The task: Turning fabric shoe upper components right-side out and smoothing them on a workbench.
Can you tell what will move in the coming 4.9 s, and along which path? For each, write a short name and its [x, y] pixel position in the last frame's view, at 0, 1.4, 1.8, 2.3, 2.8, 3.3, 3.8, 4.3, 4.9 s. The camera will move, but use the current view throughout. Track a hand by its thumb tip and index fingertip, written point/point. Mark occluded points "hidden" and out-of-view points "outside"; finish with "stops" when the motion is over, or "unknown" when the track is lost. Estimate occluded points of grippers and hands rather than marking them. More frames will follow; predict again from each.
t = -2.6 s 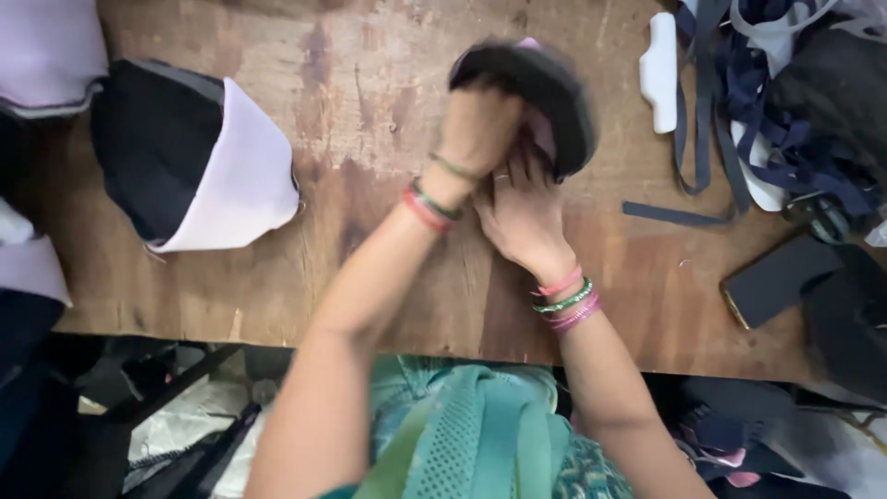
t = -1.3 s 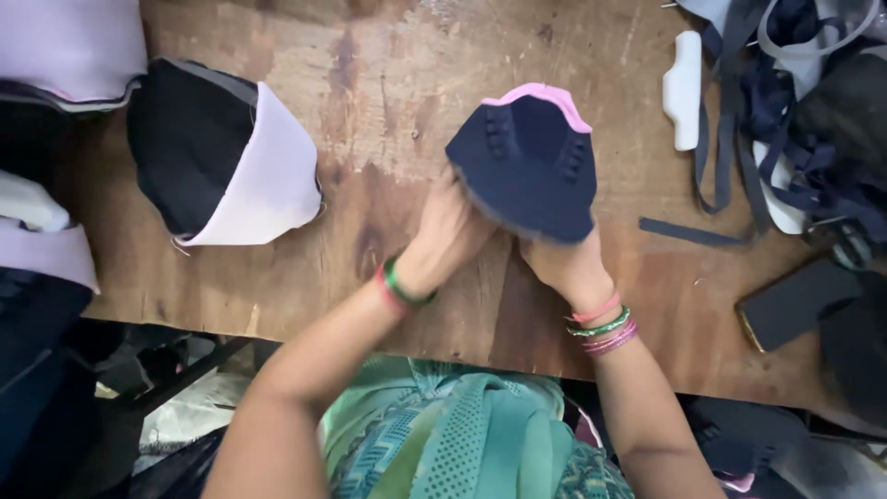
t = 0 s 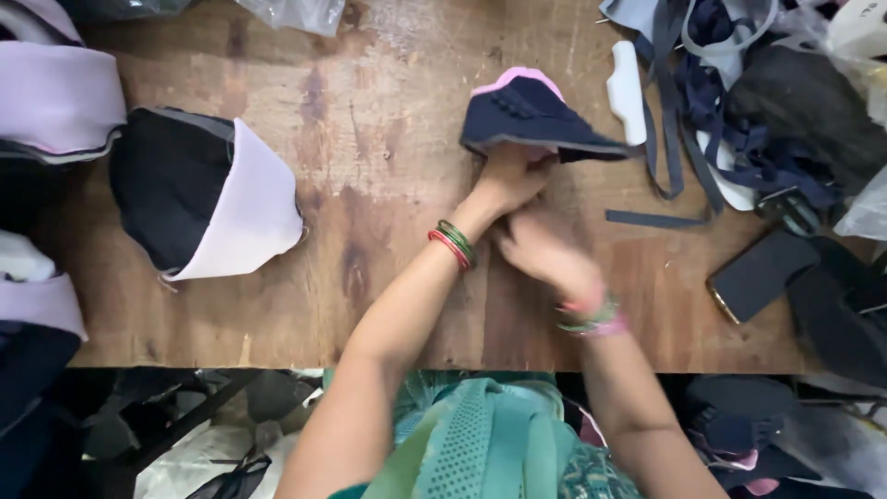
navy shoe upper with pink lining: [538, 119] [527, 125] [545, 120] [525, 173] [522, 179] [542, 177] [563, 189] [566, 309] [559, 333]
left hand: [554, 166]/[544, 161] [492, 148]/[488, 135] [488, 154]/[489, 119] [484, 219]/[489, 188] [488, 247]/[490, 202] [501, 179]/[498, 178] [461, 221]/[480, 180] [516, 267]/[513, 272] [512, 241]/[487, 248]
right hand: [503, 224]/[508, 196] [523, 162]/[507, 140] [480, 112]/[481, 104] [511, 216]/[506, 178] [498, 194]/[498, 160] [498, 237]/[495, 201] [590, 178]/[578, 167] [498, 299]/[518, 246] [492, 293]/[498, 250]

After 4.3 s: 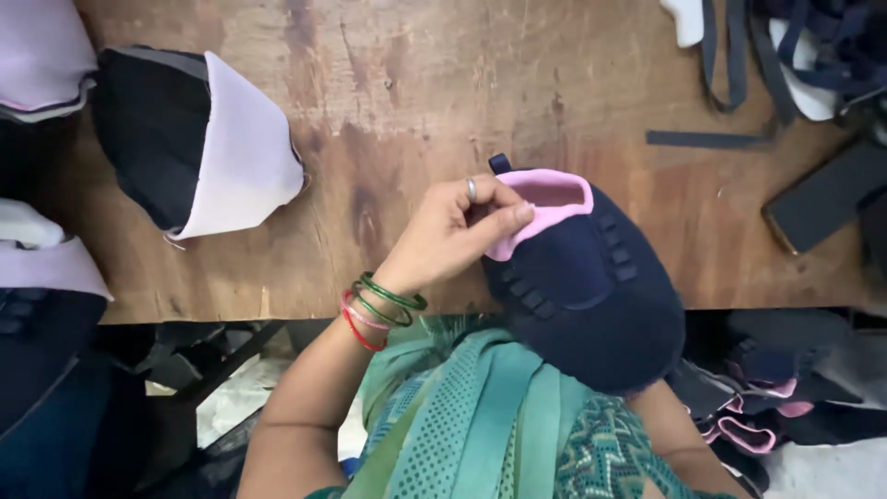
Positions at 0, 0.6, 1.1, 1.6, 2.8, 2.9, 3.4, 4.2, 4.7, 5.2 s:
navy shoe upper with pink lining: [582, 277] [576, 301] [565, 247] [507, 200] [562, 112] [570, 87] [580, 102] [526, 147] [452, 59] [471, 62]
left hand: [529, 226]/[526, 231] [527, 195]/[499, 202] [528, 210]/[523, 180] [509, 184]/[507, 167] [538, 138]/[550, 102] [534, 139]/[544, 116] [544, 166]/[549, 137] [498, 212]/[489, 190] [475, 132]/[495, 110] [479, 104]/[507, 78]
right hand: [501, 269]/[525, 208] [498, 258]/[506, 208] [539, 224]/[532, 186] [555, 189]/[554, 134] [659, 90]/[644, 67] [572, 146]/[553, 122] [582, 160]/[567, 133] [490, 120]/[494, 104] [478, 119]/[483, 82] [507, 104]/[506, 91]

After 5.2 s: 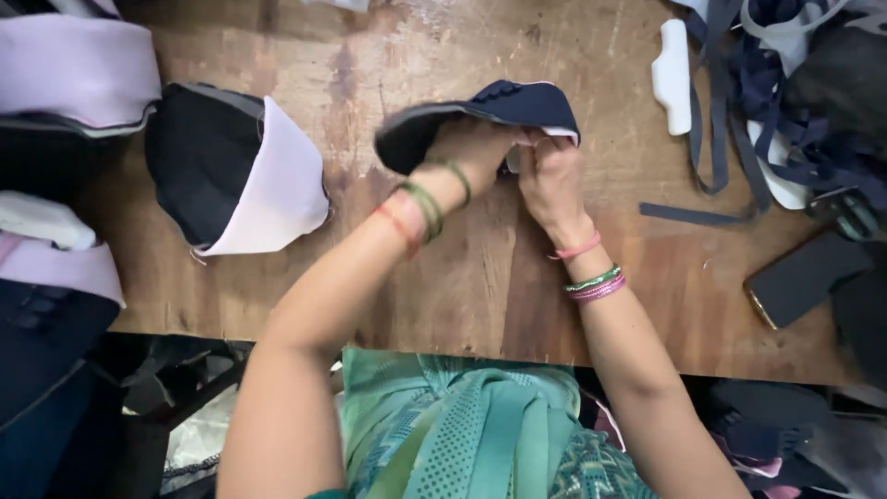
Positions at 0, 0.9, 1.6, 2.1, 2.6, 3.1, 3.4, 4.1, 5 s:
navy shoe upper with pink lining: [488, 116] [501, 108] [515, 140] [597, 128] [572, 131] [519, 125] [513, 121] [519, 140] [505, 139]
left hand: [492, 153]/[518, 132] [535, 136]/[511, 130] [506, 167]/[521, 147] [522, 227]/[536, 207] [481, 230]/[493, 207] [515, 146]/[526, 131] [518, 137]/[514, 135] [493, 186]/[515, 150] [579, 108]/[592, 56]
right hand: [518, 154]/[518, 143] [554, 148]/[549, 141] [512, 201]/[529, 164] [556, 167]/[565, 159] [527, 169]/[542, 136] [519, 172]/[546, 121] [564, 151]/[559, 126] [495, 231]/[523, 163] [495, 228]/[509, 180]

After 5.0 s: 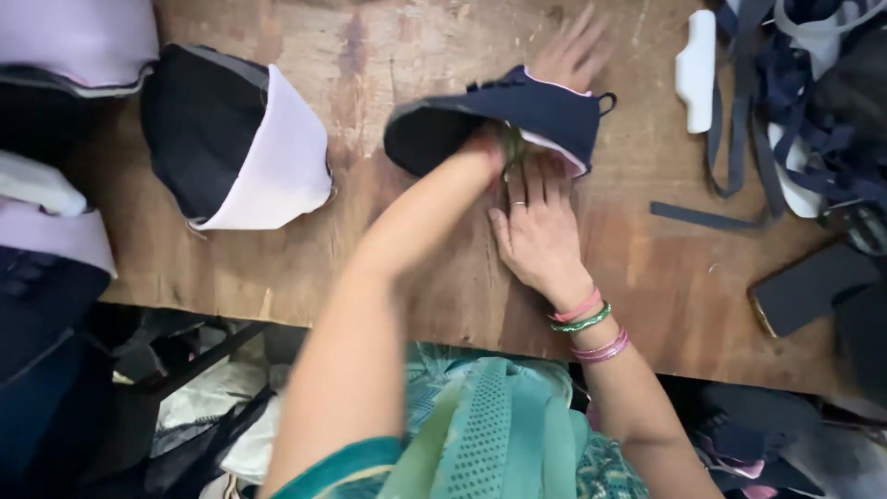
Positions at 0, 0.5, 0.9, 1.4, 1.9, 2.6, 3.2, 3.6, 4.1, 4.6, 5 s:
navy shoe upper with pink lining: [506, 119] [456, 100] [449, 101] [459, 121] [495, 159] [583, 216] hidden hidden hidden hidden hidden
navy shoe upper with pink lining: hidden hidden hidden hidden hidden hidden outside outside [533, 174] [503, 129] [551, 155]
left hand: [583, 92]/[601, 36] [482, 213]/[489, 176] [477, 213]/[492, 182] [461, 144]/[473, 119] [535, 155]/[541, 140] [502, 303]/[508, 288] [461, 313]/[462, 269] [454, 309]/[457, 267] [494, 229]/[524, 175] [525, 214]/[536, 178] [518, 195]/[540, 155]
right hand: [491, 213]/[509, 163] [487, 108]/[480, 84] [471, 97]/[454, 73] [487, 212]/[473, 168] [483, 257]/[480, 222] [545, 223]/[581, 165] [624, 284]/[636, 267] outside [559, 259]/[596, 195] [650, 221]/[676, 197] [573, 182]/[581, 157]

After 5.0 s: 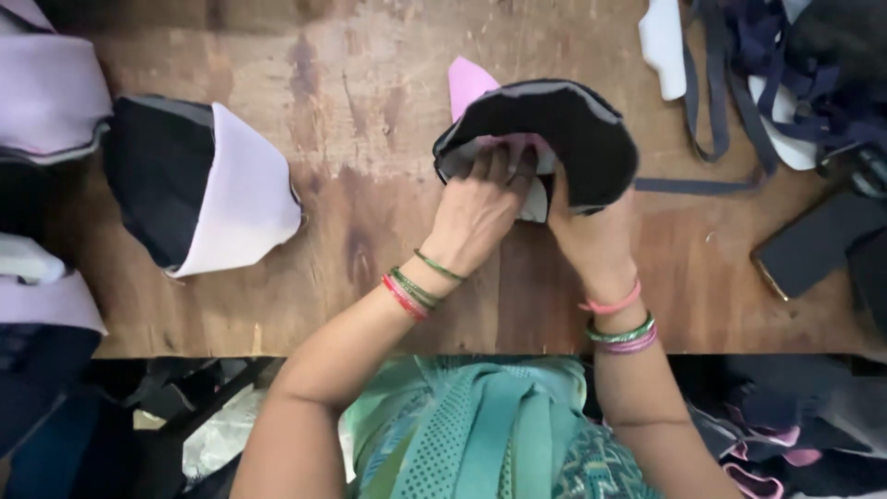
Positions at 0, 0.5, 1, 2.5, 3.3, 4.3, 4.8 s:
navy shoe upper with pink lining: [538, 136] [514, 126] [522, 116] [568, 65] [537, 76] [530, 81] [529, 104]
left hand: [509, 183]/[525, 138] [521, 160]/[520, 152] [503, 158]/[503, 153] [521, 150]/[509, 94] [516, 167]/[510, 120] [525, 152]/[514, 116] [497, 117]/[508, 97]
right hand: [562, 160]/[566, 133] [541, 174]/[551, 141] [525, 177]/[542, 141] [533, 111]/[536, 102] [503, 77]/[515, 56] [498, 92]/[490, 74] [471, 160]/[471, 121]

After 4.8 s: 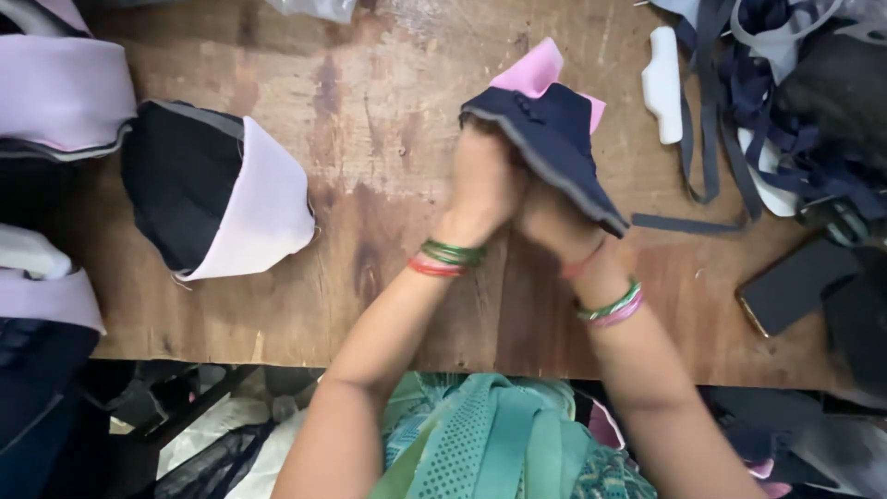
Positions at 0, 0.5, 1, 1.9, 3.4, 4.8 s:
navy shoe upper with pink lining: [543, 132] [497, 158] [522, 159] [509, 168] [541, 90] [561, 97]
left hand: [513, 142]/[523, 124] [480, 139]/[480, 111] [507, 202]/[505, 171] [493, 200]/[487, 157] [493, 78]/[482, 80] [482, 125]/[486, 100]
right hand: [487, 180]/[490, 144] [473, 204]/[477, 174] [493, 218]/[500, 180] [496, 237]/[490, 207] [507, 113]/[503, 103] [490, 117]/[491, 107]

